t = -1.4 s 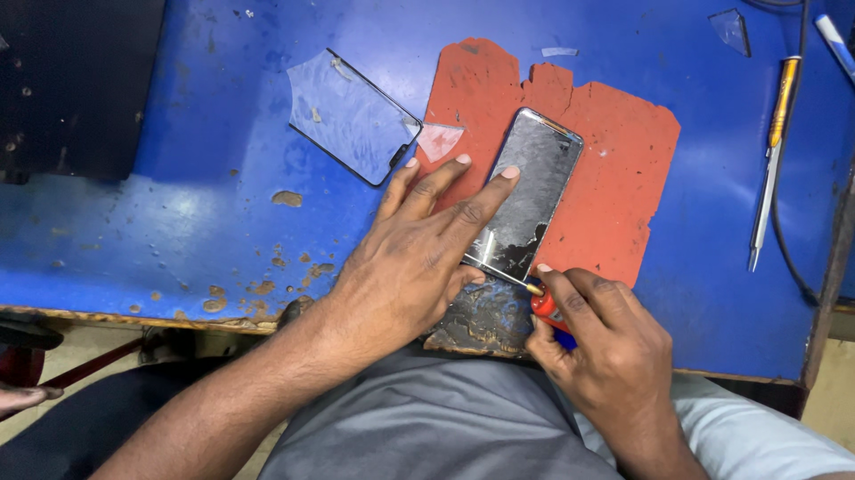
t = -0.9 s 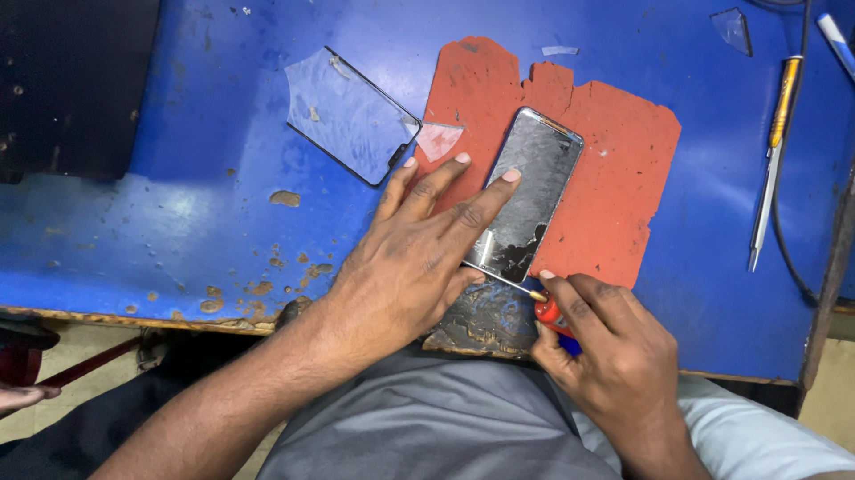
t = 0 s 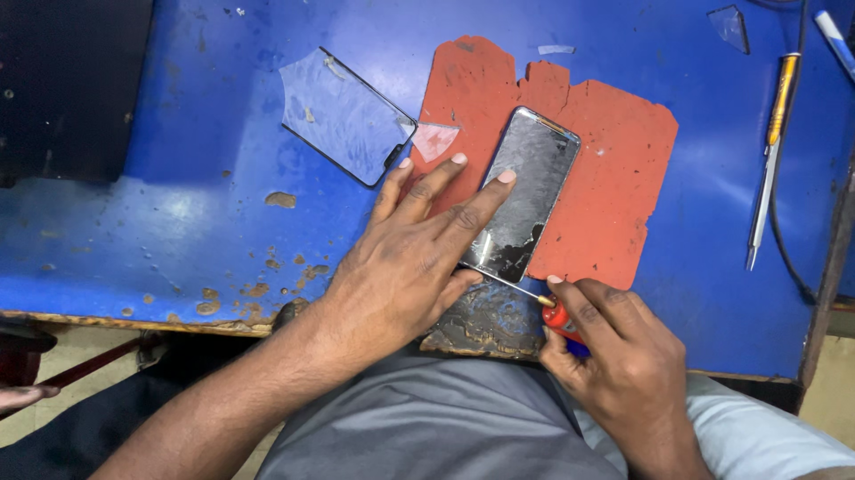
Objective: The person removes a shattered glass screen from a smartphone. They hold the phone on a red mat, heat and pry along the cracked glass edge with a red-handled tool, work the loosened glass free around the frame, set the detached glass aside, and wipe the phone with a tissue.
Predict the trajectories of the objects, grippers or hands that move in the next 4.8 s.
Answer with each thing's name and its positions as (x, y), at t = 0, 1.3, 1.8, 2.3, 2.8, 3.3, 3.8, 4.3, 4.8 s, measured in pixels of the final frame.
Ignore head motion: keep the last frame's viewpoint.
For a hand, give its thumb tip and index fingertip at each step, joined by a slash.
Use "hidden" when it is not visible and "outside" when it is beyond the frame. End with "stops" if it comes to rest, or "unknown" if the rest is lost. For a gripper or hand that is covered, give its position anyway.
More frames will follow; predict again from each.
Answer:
red-handled rotary tool with metal rod: (557, 315) (589, 332) (620, 321) (620, 326) (545, 360) (608, 329) (614, 322) stops
left hand: (477, 283)/(504, 175) (475, 282)/(501, 176) (497, 238)/(534, 159) (450, 320)/(459, 294) (464, 333)/(445, 320) (379, 140)/(382, 132) (366, 115)/(348, 120) (358, 106)/(352, 103) (365, 100)/(340, 100)
right hand: (555, 331)/(560, 279) (585, 344)/(595, 296) (608, 335)/(624, 286) (601, 331)/(617, 289) (546, 382)/(543, 333) (597, 345)/(613, 303) (595, 332)/(614, 292) stops

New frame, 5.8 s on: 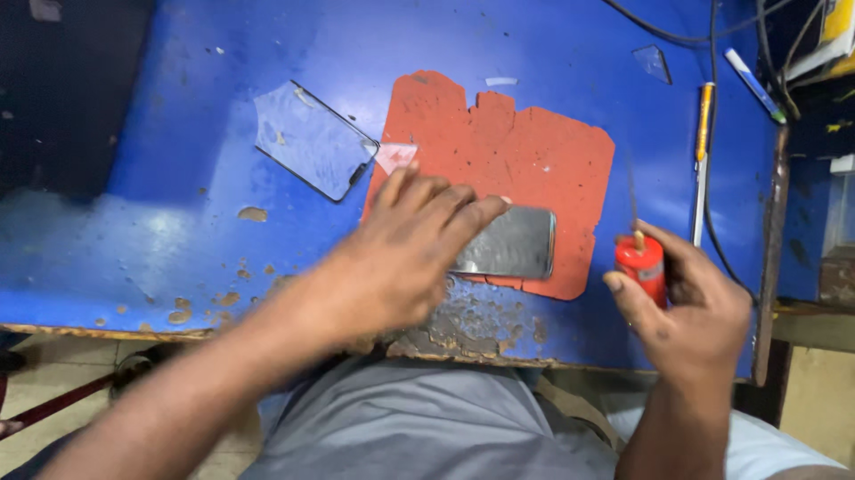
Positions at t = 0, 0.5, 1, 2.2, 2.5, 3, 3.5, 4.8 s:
red-handled rotary tool with metal rod: (640, 261) (564, 278) (611, 267) (573, 295) (565, 305) (547, 325) (544, 332) (565, 278)
smartphone with damaged screen: (481, 241) (488, 235) (479, 216) stops
left hand: (439, 263)/(505, 187) (458, 239)/(476, 175) (470, 301)/(468, 215) (466, 297)/(458, 214) stops
right hand: (605, 268)/(638, 222) (559, 287)/(546, 257) (589, 279)/(618, 236) (561, 306)/(573, 263) (556, 316)/(567, 272) (542, 336)/(552, 292) (540, 344)/(551, 302) (557, 286)/(571, 249)

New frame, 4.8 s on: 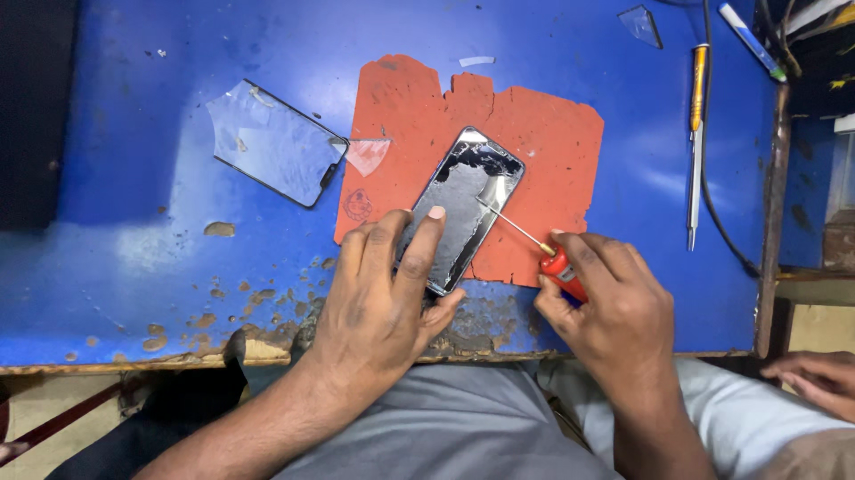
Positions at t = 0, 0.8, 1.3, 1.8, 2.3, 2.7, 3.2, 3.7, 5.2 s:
red-handled rotary tool with metal rod: (557, 267) (553, 277) (556, 285) (558, 307) (574, 329) (543, 356) (602, 318) (540, 317) (540, 329)
left hand: (454, 294)/(436, 209) (470, 308)/(451, 208) (472, 302)/(465, 187) (472, 302)/(465, 187) (472, 306)/(460, 185) (474, 355)/(468, 336) (323, 267)/(286, 267) (432, 280)/(462, 222) (439, 289)/(465, 218)
right hand: (550, 275)/(561, 236) (545, 288)/(557, 247) (548, 299)/(560, 255) (545, 326)/(559, 277) (563, 345)/(577, 295) (542, 370)/(540, 319) (569, 338)/(583, 286) (528, 330)/(543, 282) (535, 346)/(542, 297)

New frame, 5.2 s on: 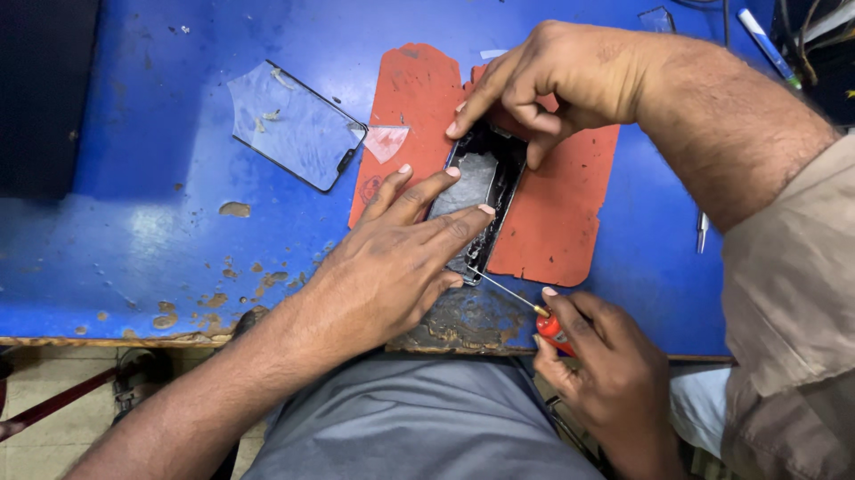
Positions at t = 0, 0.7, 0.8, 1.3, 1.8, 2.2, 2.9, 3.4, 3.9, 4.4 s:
red-handled rotary tool with metal rod: (549, 325) (545, 310) (544, 309) (561, 314) (546, 307) (548, 314) (572, 309) (537, 346) (579, 212) (574, 212)
left hand: (451, 280)/(481, 210) (452, 282)/(483, 211) (452, 281)/(484, 212) (453, 281)/(482, 212) (452, 281)/(484, 210) (448, 280)/(482, 211) (445, 282)/(476, 218) (422, 363)/(410, 340) (313, 162)/(319, 118) (462, 226)/(496, 122)
right hand: (542, 342)/(553, 293) (533, 327)/(548, 280) (532, 325)/(546, 278) (550, 333)/(561, 284) (538, 327)/(546, 278) (545, 328)/(549, 281) (561, 325)/(573, 277) (538, 345)/(539, 306) (567, 231)/(585, 188) (563, 229)/(576, 183)

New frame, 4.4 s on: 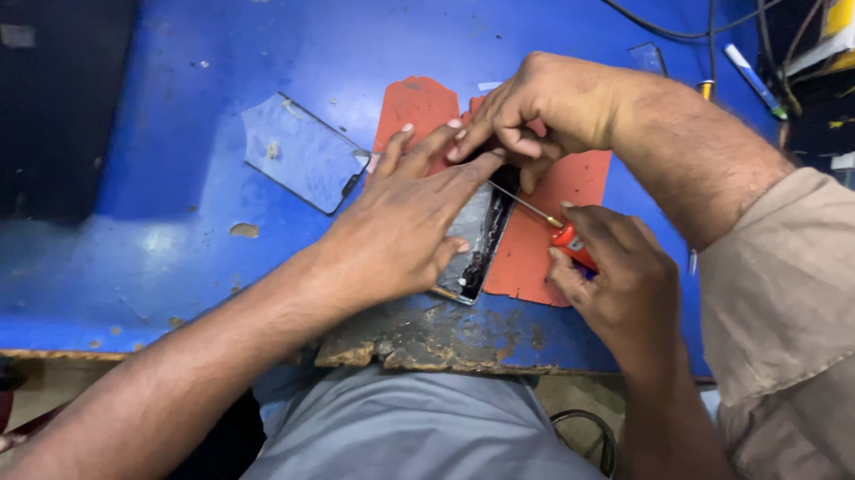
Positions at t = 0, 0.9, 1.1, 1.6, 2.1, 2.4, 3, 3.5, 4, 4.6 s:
red-handled rotary tool with metal rod: (565, 236) (558, 264) (562, 278) (563, 299) (534, 357) (607, 253) (552, 236) (547, 266) (570, 294) (582, 299)
left hand: (458, 248)/(490, 152) (456, 249)/(483, 154) (456, 249)/(482, 152) (482, 282)/(494, 252) (426, 373)/(411, 353) (345, 201)/(307, 197) (450, 251)/(474, 157) (452, 254)/(482, 174) (449, 253)/(482, 191) (476, 285)/(500, 225)
right hand: (555, 252)/(566, 209) (551, 281)/(560, 236) (557, 297)/(566, 254) (553, 317)/(563, 270) (545, 356)/(542, 332) (591, 273)/(616, 224) (550, 252)/(551, 205) (545, 278)/(547, 235) (570, 310)/(572, 264) (571, 321)/(583, 275)

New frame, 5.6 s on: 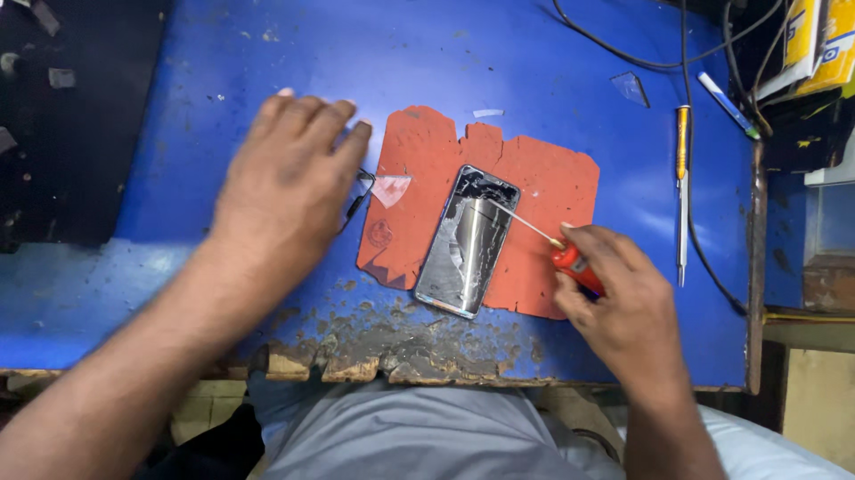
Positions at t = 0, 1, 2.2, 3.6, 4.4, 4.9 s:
red-handled rotary tool with metal rod: (569, 259) (527, 270) (524, 382) (522, 286) (552, 312) (552, 319)
left hand: (351, 168)/(370, 122) (448, 274)/(477, 173) (416, 415)/(408, 395) (441, 298)/(459, 209) (436, 300)/(461, 239) (451, 322)/(470, 276)
right hand: (564, 276)/(570, 230) (531, 281)/(525, 241) (536, 372)/(524, 351) (524, 302)/(522, 258) (555, 324)/(550, 283) (551, 339)/(552, 290)

